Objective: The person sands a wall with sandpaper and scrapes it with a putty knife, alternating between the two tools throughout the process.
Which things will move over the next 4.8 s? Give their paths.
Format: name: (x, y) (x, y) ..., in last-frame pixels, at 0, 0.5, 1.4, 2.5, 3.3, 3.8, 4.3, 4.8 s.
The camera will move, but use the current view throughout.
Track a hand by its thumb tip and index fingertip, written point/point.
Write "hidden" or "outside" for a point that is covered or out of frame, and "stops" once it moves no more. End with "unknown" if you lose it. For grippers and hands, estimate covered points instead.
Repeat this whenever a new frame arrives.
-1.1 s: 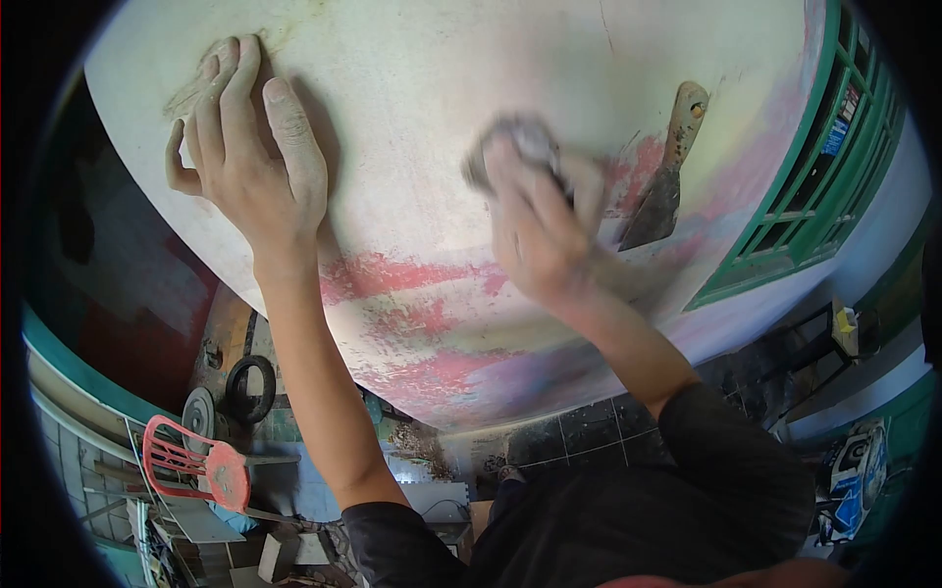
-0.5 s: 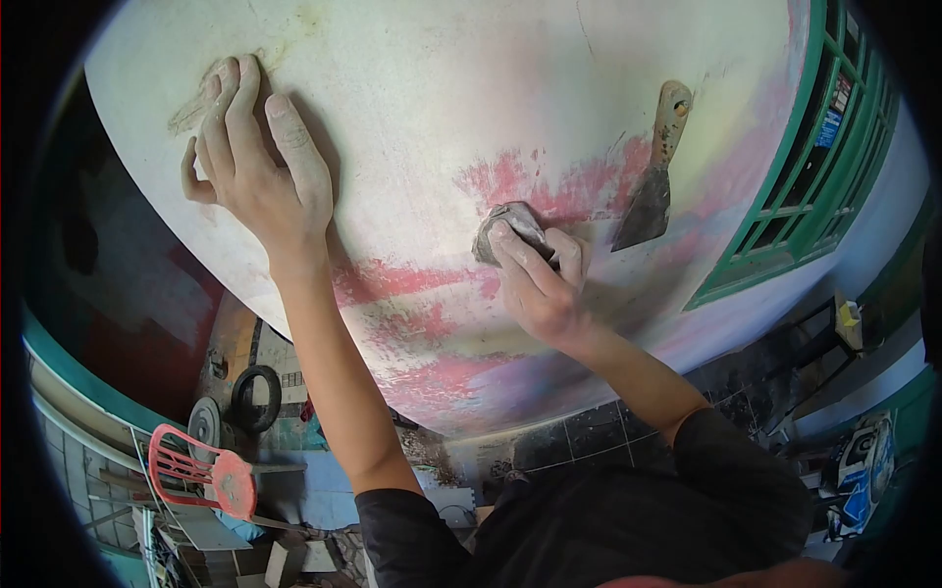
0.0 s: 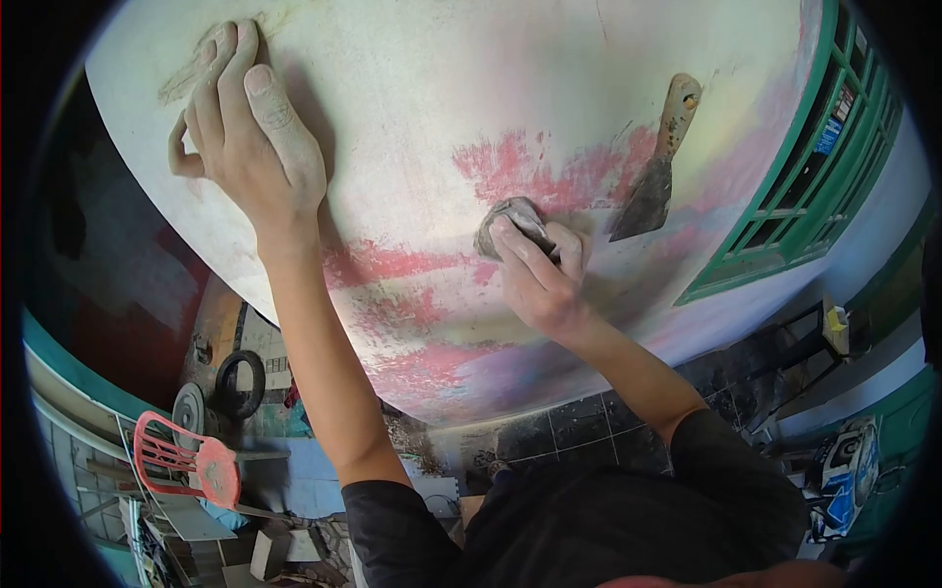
folded gray sandpaper: (512, 226) (511, 231) (510, 232) (454, 194) (493, 250) (488, 251) (495, 252) (485, 254)
left hand: (259, 72)/(252, 23) (255, 78)/(256, 22) (258, 75)/(240, 34) (279, 63)/(260, 24) (272, 71)/(260, 27) (263, 74)/(244, 32) stops
right hand: (500, 243)/(492, 228) (499, 249)/(491, 232) (498, 247)/(489, 231) (461, 230)/(448, 206) (483, 273)/(480, 258) (474, 273)/(470, 259) stops

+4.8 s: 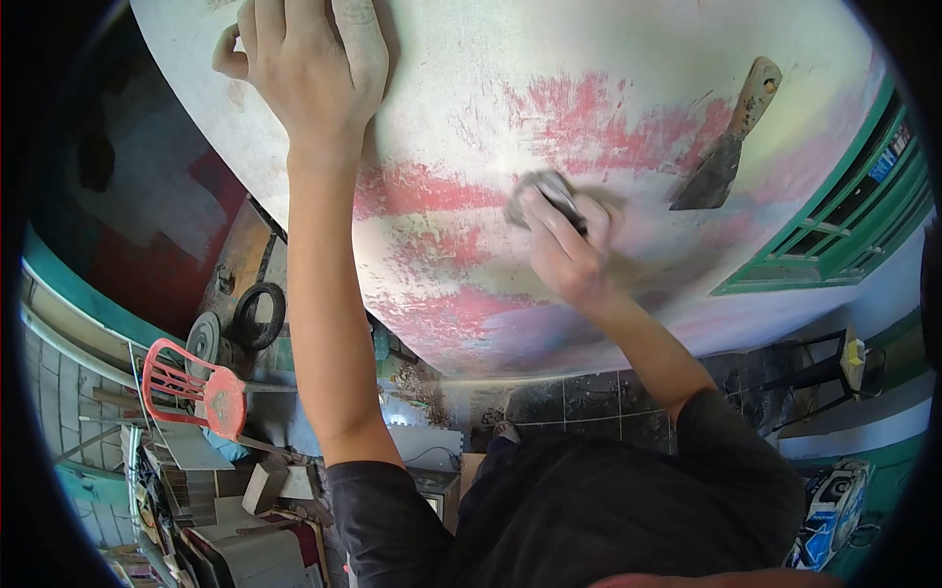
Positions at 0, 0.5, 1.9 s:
folded gray sandpaper: (542, 200) (513, 193) (521, 207)
right hand: (531, 219)/(522, 201) (509, 222)/(498, 203) (514, 216)/(508, 199)

